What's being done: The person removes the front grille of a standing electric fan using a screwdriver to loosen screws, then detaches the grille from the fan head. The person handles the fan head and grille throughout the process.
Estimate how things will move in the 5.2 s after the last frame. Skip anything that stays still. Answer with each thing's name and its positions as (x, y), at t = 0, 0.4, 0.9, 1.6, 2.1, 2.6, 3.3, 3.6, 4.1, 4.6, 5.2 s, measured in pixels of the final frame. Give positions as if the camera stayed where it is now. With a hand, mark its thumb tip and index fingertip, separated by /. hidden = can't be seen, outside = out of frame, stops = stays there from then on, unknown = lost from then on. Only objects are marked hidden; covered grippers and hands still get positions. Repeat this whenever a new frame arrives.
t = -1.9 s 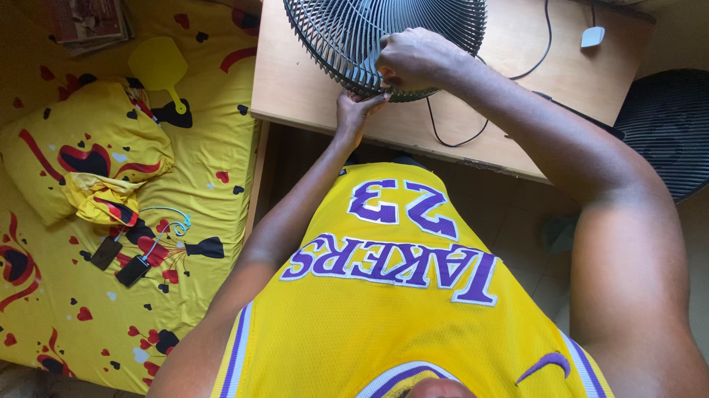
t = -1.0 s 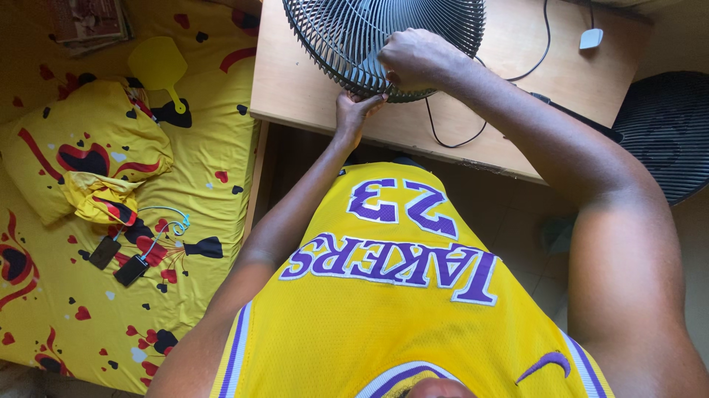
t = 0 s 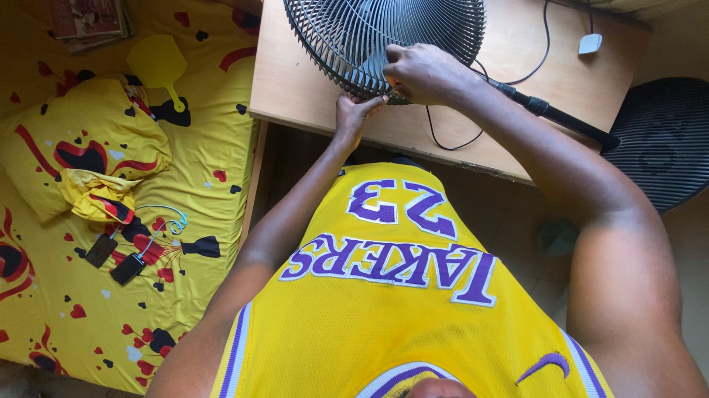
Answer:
black standing fan: (383, 31) (382, 31) (382, 30) (385, 29) (384, 25) outside outside outside outside (348, 14) (335, 23)
small blue screwdriver: (388, 88) (390, 94) (391, 103) (391, 101) (457, 90) (571, 109) (612, 67) (615, 66) (630, 77) (575, 88) (602, 69)
left hand: (383, 98)/(372, 87) (381, 99)/(371, 86) (372, 98)/(369, 90) (374, 95)/(369, 85) (375, 96)/(373, 86) (366, 67)/(359, 59) (336, 66)/(324, 63) (335, 66)/(319, 65) (339, 58)/(311, 68) (325, 95)/(326, 89) (314, 107)/(312, 97)
right hand: (397, 90)/(396, 77) (407, 86)/(420, 83) (389, 109)/(390, 100) (393, 98)/(394, 91) (428, 77)/(428, 74) (510, 86)/(509, 88) (551, 75)/(556, 76) (546, 75)/(551, 75) (565, 77)/(560, 90) (517, 98)/(517, 106) (532, 103)/(522, 102)

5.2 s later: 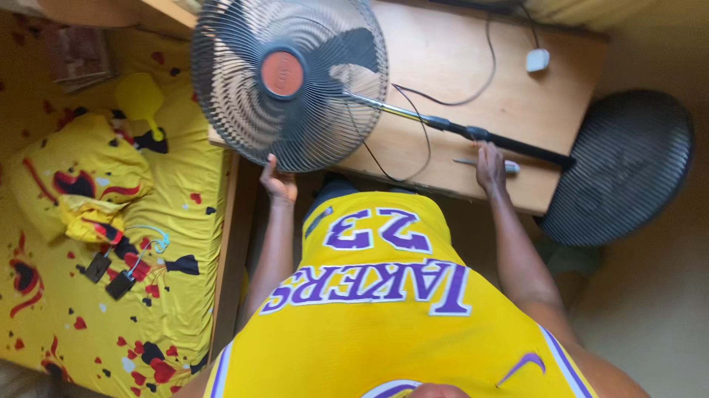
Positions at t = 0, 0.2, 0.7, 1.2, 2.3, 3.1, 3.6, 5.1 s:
black standing fan: (288, 80) (273, 76) (270, 70) (269, 72) (292, 79) (305, 90) hidden (310, 111)
small blue screwdriver: (510, 128) (519, 122) (527, 113) (491, 128) stops
red and white screwdriver: (505, 167) (505, 167) (505, 167) (481, 157) (499, 151) (509, 164) (515, 165) outside
left hand: (270, 157)/(271, 146) (260, 158)/(265, 146) (260, 152)/(267, 143) (261, 152)/(264, 145) (273, 154)/(278, 144) (231, 82)/(195, 80) unknown
right hand: (480, 145)/(472, 143) (514, 125)/(515, 123) (515, 114)/(521, 104) (488, 166)/(488, 146) (498, 158)/(502, 146) (500, 170)/(506, 154) (509, 171)/(515, 156) outside

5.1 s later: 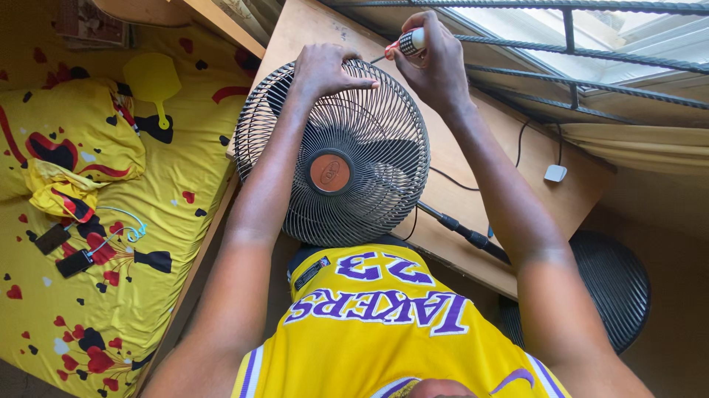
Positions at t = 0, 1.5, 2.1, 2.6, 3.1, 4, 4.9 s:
red and white screwdriver: (403, 45) (373, 29) (385, 43) (384, 46) (382, 49) (380, 52) hidden
right hand: (392, 52)/(410, 30) (362, 57)/(357, 27) (376, 54)/(375, 26) (376, 46)/(391, 24) (375, 47)/(376, 15) (370, 41)/(377, 19) (370, 44)/(375, 9)

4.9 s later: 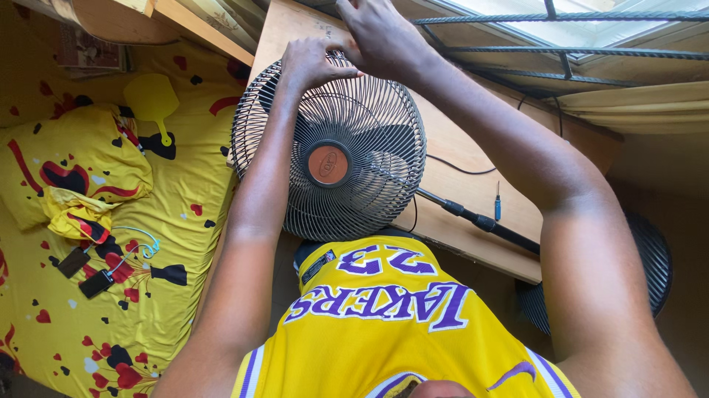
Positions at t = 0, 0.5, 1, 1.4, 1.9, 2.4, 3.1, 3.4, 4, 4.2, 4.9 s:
red and white screwdriver: hidden hidden hidden (359, 39) hidden hidden hidden hidden hidden (363, 44) (362, 60)
right hand: (346, 35)/(347, 0) (351, 26)/(356, 5) (347, 25)/(359, 8) (360, 26)/(367, 7) (349, 25)/(368, 15) (357, 26)/(365, 8) (347, 29)/(356, 5) (358, 43)/(361, 6) (359, 36)/(358, 13) (348, 41)/(360, 16) (359, 63)/(380, 56)

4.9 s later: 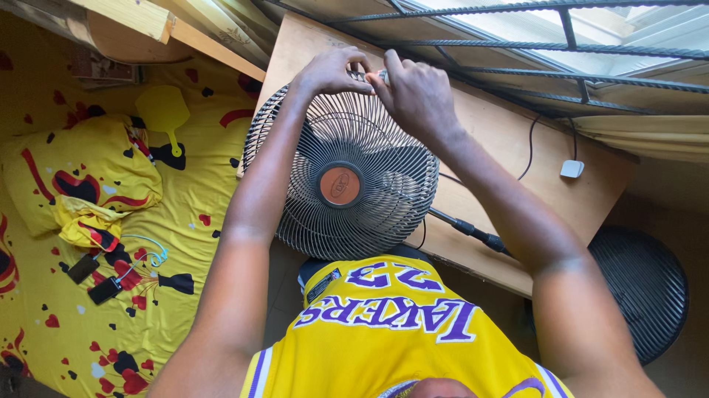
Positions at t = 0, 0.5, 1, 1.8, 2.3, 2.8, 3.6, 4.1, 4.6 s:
black standing fan: (341, 174) (342, 176) (340, 171) (342, 167) (344, 159) stops
red and white screwdriver: (377, 76) (387, 91) (386, 88) (392, 70) (379, 37) hidden hidden hidden hidden
left hand: (375, 93)/(368, 70) (374, 98)/(373, 75) (376, 93)/(370, 74) (385, 105)/(372, 56) (387, 101)/(365, 51) (385, 103)/(367, 53) stops
right hand: (373, 79)/(395, 72) (376, 100)/(396, 86) (383, 98)/(389, 81) (387, 76)/(395, 62) (366, 42)/(389, 27) (371, 42)/(369, 34) (379, 36)/(381, 15) (366, 29)/(383, 16) (369, 41)/(370, 21)

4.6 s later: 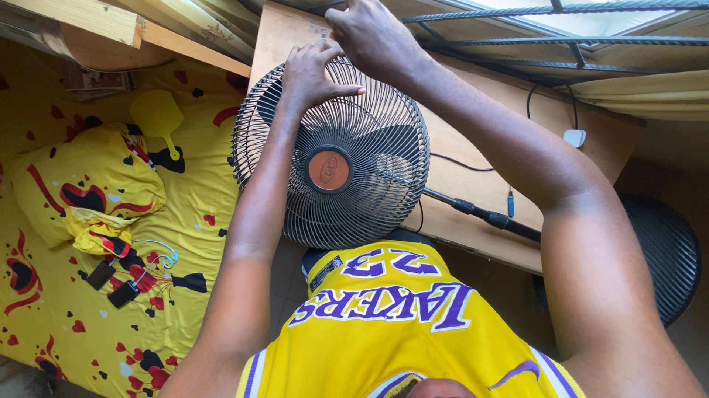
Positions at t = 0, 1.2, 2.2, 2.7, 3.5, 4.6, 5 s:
red and white screwdriver: hidden (336, 5) (340, 29) (343, 41) hidden (365, 31) (350, 31)
right hand: (340, 37)/(339, 17) (349, 42)/(335, 14) (340, 36)/(338, 10) (338, 39)/(337, 15) (338, 35)/(341, 13) (356, 15)/(356, 7) (354, 49)/(352, 39)

